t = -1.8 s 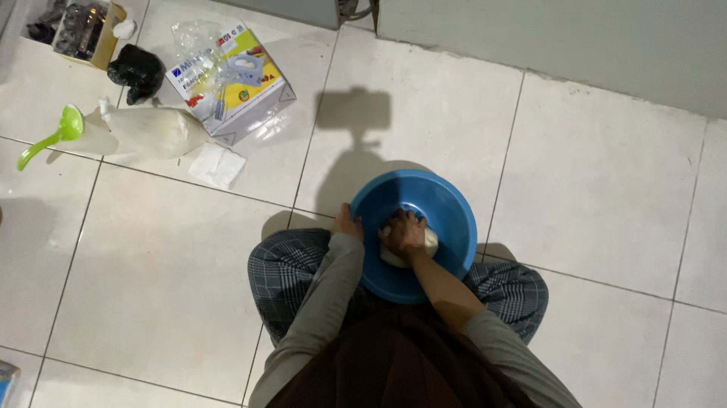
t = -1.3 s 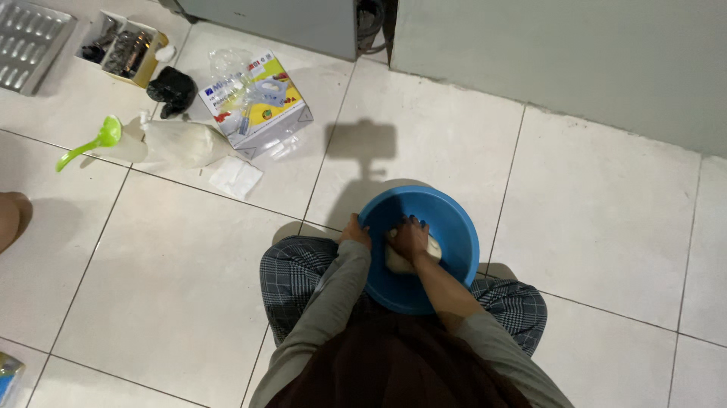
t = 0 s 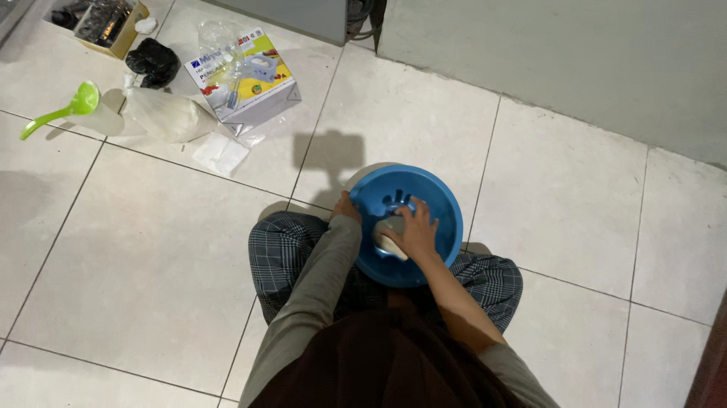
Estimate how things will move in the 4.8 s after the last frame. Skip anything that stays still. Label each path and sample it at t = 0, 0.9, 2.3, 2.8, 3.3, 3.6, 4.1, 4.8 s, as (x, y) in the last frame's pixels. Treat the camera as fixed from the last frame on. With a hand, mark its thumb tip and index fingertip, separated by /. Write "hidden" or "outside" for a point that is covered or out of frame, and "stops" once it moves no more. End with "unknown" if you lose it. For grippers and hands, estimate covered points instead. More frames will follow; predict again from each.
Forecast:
pale dough ball: (393, 237) (389, 224) (396, 231) (389, 242) (390, 248) (387, 258) (388, 260) (385, 241)
right hand: (380, 231)/(397, 215) (366, 202)/(380, 197) (392, 232)/(402, 220) (397, 237)/(399, 240) (391, 217)/(395, 223) (380, 230)/(384, 238) (366, 263)/(368, 244) (366, 220)/(376, 217)

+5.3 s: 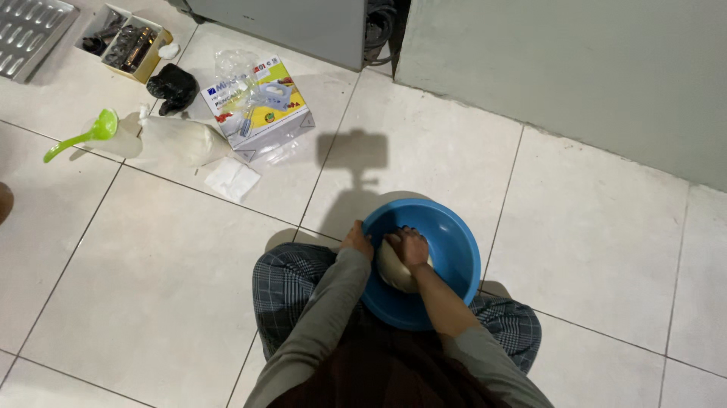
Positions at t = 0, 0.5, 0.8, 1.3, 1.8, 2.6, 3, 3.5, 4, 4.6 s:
pale dough ball: (401, 264) (398, 285) (398, 293) (409, 261) (400, 276) (407, 296) (403, 280) (405, 274) (407, 285) (397, 267)
right hand: (386, 235)/(394, 235) (385, 283)/(390, 256) (396, 295)/(394, 275) (405, 278)/(395, 268) (402, 239)/(405, 241) (375, 294)/(389, 274) (391, 252)/(392, 264) (379, 252)/(391, 257) (395, 270)/(403, 268) (409, 244)/(413, 237)

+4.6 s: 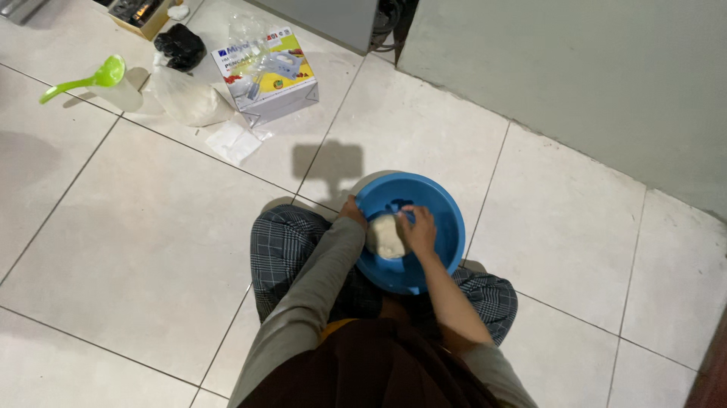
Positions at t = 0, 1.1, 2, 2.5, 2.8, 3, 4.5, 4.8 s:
pale dough ball: (387, 236) (390, 250) (391, 247) (386, 255) (401, 227) (393, 244) (389, 251) (390, 242)
blue plastic basin: (407, 232) (408, 237) (405, 241) (403, 235) (403, 234) (404, 235) (401, 247) (401, 245)
right hand: (400, 214)/(404, 209) (368, 242)/(381, 232) (377, 223)/(382, 223) (388, 258)/(390, 239) (395, 246)/(393, 233) (378, 261)/(381, 258) (363, 236)/(374, 231) (367, 219)/(377, 218)

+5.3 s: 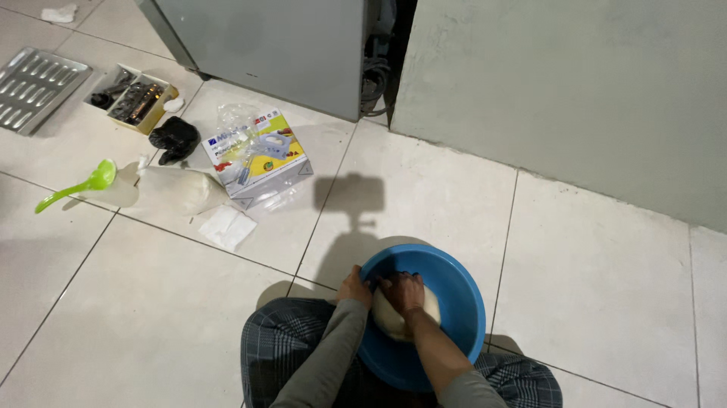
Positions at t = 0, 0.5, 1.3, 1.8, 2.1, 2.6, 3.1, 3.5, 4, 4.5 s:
pale dough ball: (404, 311) (399, 310) (398, 335) (403, 308) (400, 303) (399, 349) (403, 334) (406, 314) (401, 309) (404, 307)
left hand: (367, 281)/(362, 273) (364, 295)/(358, 287) (375, 259)/(368, 268) (377, 274)/(364, 274) (370, 275)/(365, 269) (369, 274)/(361, 264) (374, 274)/(369, 265) (368, 277)/(364, 267) (367, 273)/(362, 269) (364, 293)/(353, 288)
right hand: (383, 279)/(388, 285) (422, 273)/(432, 264) (370, 335)/(376, 305) (382, 286)/(390, 280) (389, 272)/(392, 271) (372, 341)/(387, 325) (365, 333)/(372, 314) (373, 296)/(381, 285) (369, 300)/(377, 272) (442, 278)/(439, 292)

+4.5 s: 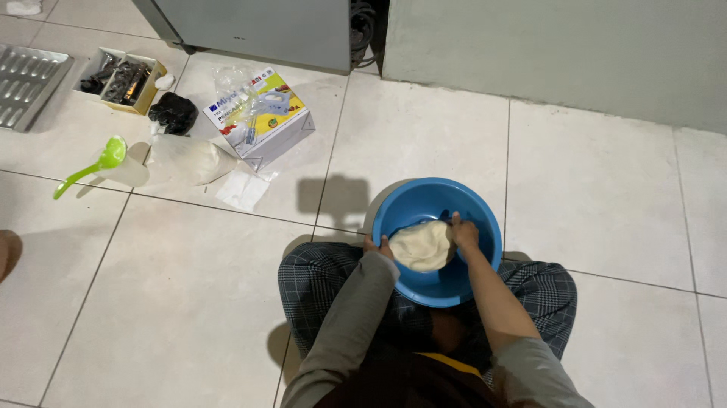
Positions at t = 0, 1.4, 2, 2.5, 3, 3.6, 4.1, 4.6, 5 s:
pale dough ball: (421, 246) (418, 242) (414, 244) (434, 269) (431, 270) (429, 246) (430, 253) (441, 246) (444, 263)
left hand: (383, 236)/(371, 235) (389, 215)/(382, 211) (386, 219)/(380, 215) (383, 220)/(375, 217) (386, 219)/(378, 210) (388, 219)/(383, 211) (382, 223)/(378, 217) stops
right hand: (454, 211)/(452, 228) (396, 223)/(399, 221) (394, 228)/(401, 223) (422, 268)/(442, 268) (415, 281)/(423, 262) (395, 238)/(402, 229) (398, 246)/(403, 237) (460, 230)/(458, 227) (415, 267)/(426, 247)

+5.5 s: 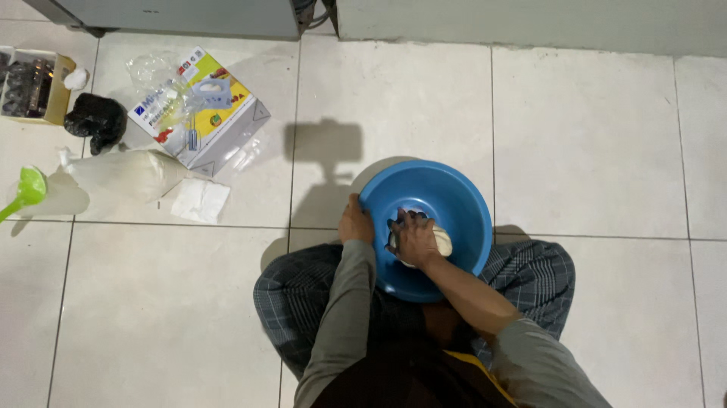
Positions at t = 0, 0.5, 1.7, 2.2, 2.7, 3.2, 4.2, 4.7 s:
pale dough ball: (424, 244) (419, 224) (412, 255) (410, 250) (407, 228) (409, 241) (413, 238) (415, 253)
right hand: (390, 248)/(395, 226) (387, 205)/(395, 204) (417, 246)/(431, 238) (390, 269)/(395, 238) (386, 214)/(393, 206) (392, 238)/(395, 222) (425, 244)/(426, 247) (384, 232)/(394, 228)

